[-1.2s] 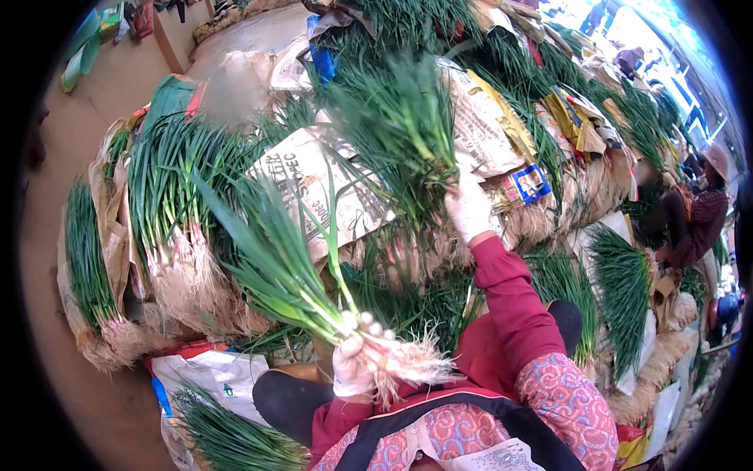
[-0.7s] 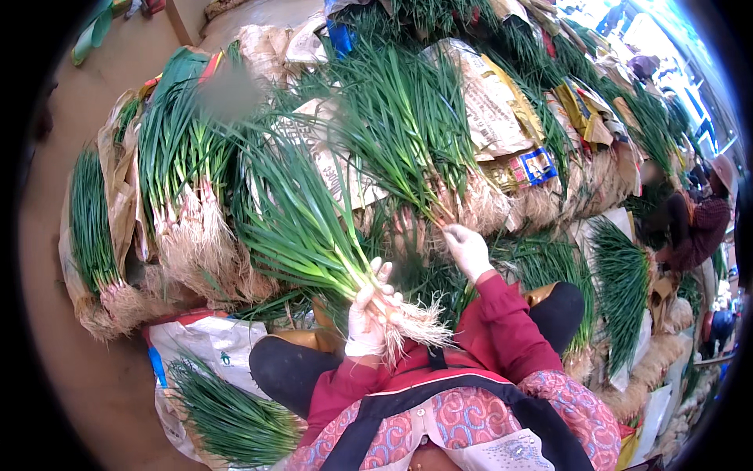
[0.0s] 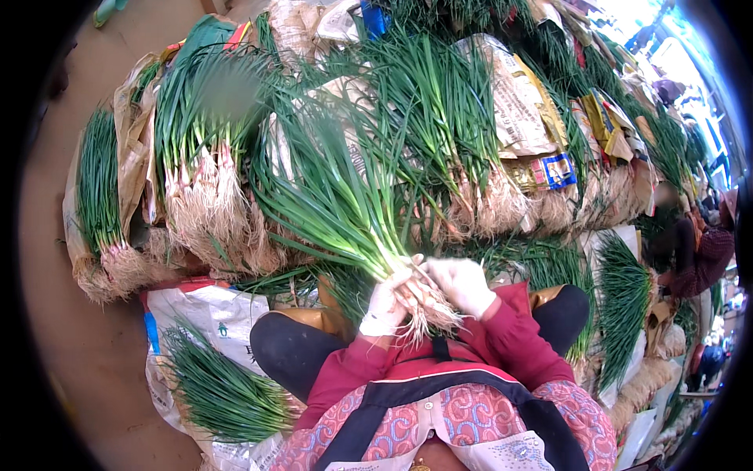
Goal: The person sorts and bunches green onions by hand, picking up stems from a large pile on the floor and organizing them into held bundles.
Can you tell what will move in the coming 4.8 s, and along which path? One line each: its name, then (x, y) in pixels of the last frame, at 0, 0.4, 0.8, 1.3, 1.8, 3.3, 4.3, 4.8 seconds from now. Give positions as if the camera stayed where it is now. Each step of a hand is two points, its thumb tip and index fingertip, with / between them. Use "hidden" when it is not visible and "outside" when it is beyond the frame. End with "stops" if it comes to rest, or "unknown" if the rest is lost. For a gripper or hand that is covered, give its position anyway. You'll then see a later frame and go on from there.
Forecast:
left hand: (406, 273)/(408, 261) (405, 279)/(405, 267) (404, 279)/(411, 258) (408, 274)/(412, 259) (398, 282)/(406, 266) (395, 277)/(409, 278) (407, 283)/(414, 270) (395, 270)/(397, 237)
right hand: (429, 267)/(431, 273) (411, 256)/(410, 265) (429, 254)/(438, 259) (438, 260)/(440, 257) (409, 244)/(398, 249) (407, 255)/(394, 251) (413, 251)/(410, 262) (450, 195)/(453, 187)

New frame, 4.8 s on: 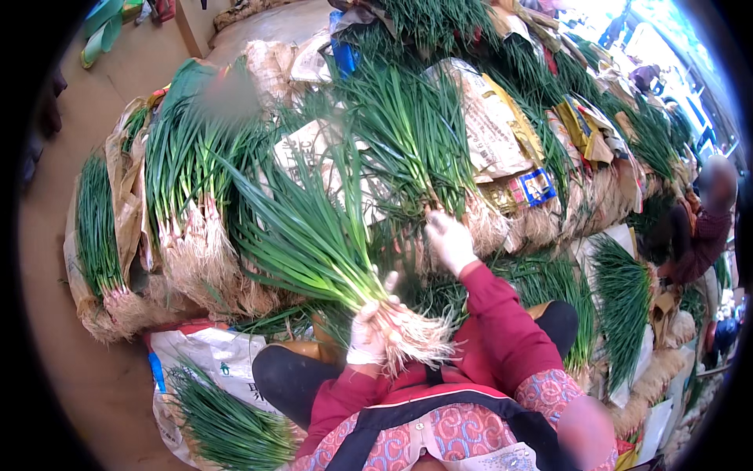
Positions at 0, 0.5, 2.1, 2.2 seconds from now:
bunch of cleaned green onions: (333, 266) (342, 263) (356, 272) (358, 271)
small clump of green onions: (409, 159) (414, 176) hidden hidden
left hand: (376, 307)/(377, 275) (391, 306)/(397, 289) (389, 320)/(397, 303) (389, 319)/(399, 303)
right hand: (428, 228)/(431, 219) (421, 252)/(420, 254) (414, 315)/(415, 323) (413, 301)/(418, 311)

